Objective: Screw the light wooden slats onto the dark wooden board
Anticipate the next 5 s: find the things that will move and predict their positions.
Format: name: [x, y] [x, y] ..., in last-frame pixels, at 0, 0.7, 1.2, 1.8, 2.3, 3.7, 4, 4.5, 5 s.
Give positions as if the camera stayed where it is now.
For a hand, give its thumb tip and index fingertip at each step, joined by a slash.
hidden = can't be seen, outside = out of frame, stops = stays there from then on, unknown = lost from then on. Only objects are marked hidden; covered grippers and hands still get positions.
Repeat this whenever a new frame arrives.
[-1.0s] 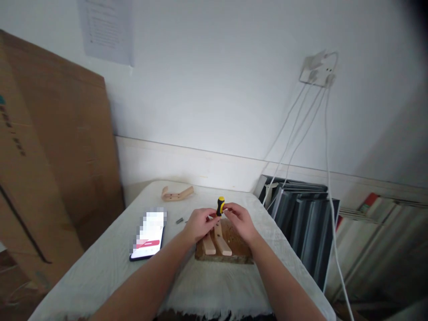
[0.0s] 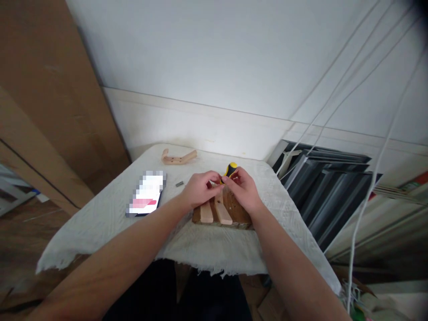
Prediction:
yellow and black screwdriver: [231, 170] [231, 171] [227, 174] [227, 172] [232, 170] [212, 158] [201, 150] [207, 148] [260, 167]
light wooden hook-shaped slat: [180, 160] [180, 160] [180, 160] [180, 160] [180, 160] [180, 160] [181, 160] [187, 162] [236, 169]
left hand: [224, 186]/[223, 183] [225, 187]/[225, 186] [224, 187]/[222, 188] [223, 185]/[221, 184] [221, 183]/[221, 184] [185, 176]/[190, 169] [186, 181]/[192, 184] [184, 172]/[190, 170] [196, 172]/[198, 176]
right hand: [224, 177]/[229, 179] [224, 179]/[224, 180] [224, 178]/[225, 177] [222, 180]/[227, 179] [225, 175]/[231, 177] [205, 157]/[208, 160] [190, 156]/[197, 158] [199, 153]/[199, 154] [250, 170]/[252, 169]

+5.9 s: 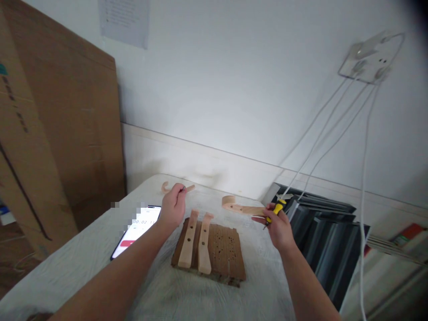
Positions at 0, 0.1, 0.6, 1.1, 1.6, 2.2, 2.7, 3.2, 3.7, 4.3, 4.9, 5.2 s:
yellow and black screwdriver: [277, 210] [287, 207] [233, 207] [232, 209] [253, 213] [260, 240] [234, 236] [232, 230] [231, 232] [240, 224] [234, 225] [229, 229]
light wooden hook-shaped slat: [244, 210] [254, 213] [227, 243] [219, 240] [229, 231] [234, 246] [224, 251] stops
left hand: [184, 191]/[187, 195] [191, 192]/[194, 197] [222, 219]/[223, 225] [220, 222]/[218, 229] [218, 213]/[216, 219] [220, 228]/[216, 235] [221, 225]/[220, 234] [220, 224]/[219, 234] [219, 229]/[218, 238] [224, 229]/[225, 233] [217, 230]/[221, 235] [215, 233]/[215, 240]
right hand: [264, 210]/[268, 207] [271, 207]/[273, 202] [223, 210]/[220, 215] [221, 211]/[222, 215] [245, 218]/[246, 220] [251, 245]/[255, 248] [229, 248]/[225, 245] [228, 239]/[226, 239] [227, 239]/[222, 239] [229, 231]/[225, 228] [234, 231]/[229, 231] [231, 235]/[225, 234]

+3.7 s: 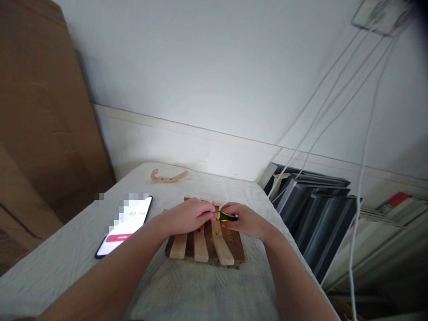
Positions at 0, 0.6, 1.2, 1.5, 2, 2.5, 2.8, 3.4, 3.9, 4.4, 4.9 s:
yellow and black screwdriver: [227, 217] [236, 208] [230, 210] [225, 214] [223, 216] [222, 215] [236, 201] [228, 199] stops
small metal screw: hidden [221, 210] hidden hidden hidden hidden [216, 218] stops
left hand: [214, 215]/[213, 225] [219, 215]/[221, 219] [211, 216]/[216, 221] [210, 220]/[210, 227] [210, 223]/[214, 229] [211, 224]/[212, 231] [213, 222]/[216, 230] [212, 222]/[216, 229] [209, 209]/[214, 215] [212, 206]/[212, 212] [211, 204]/[210, 211]
right hand: [223, 224]/[217, 225] [225, 216]/[221, 214] [230, 216]/[225, 216] [227, 220]/[220, 220] [222, 221]/[217, 223] [219, 220]/[215, 224] [230, 207]/[225, 209] [223, 203]/[220, 199] [222, 206]/[220, 201] stops

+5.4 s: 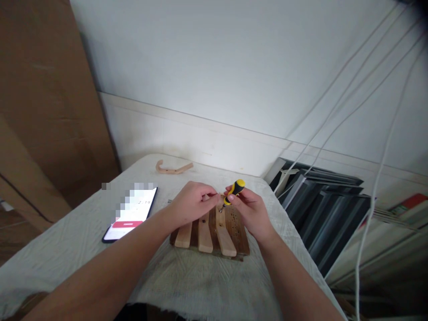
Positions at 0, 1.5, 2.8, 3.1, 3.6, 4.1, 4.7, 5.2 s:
yellow and black screwdriver: [234, 192] [231, 187] [232, 188] [230, 187] [229, 185] stops
left hand: [220, 197]/[217, 205] [232, 194]/[228, 186] [232, 195]/[231, 195] [231, 197]/[228, 189] [228, 194]/[227, 188] [229, 193]/[229, 185] [227, 193]/[229, 191] [228, 192]/[228, 192]

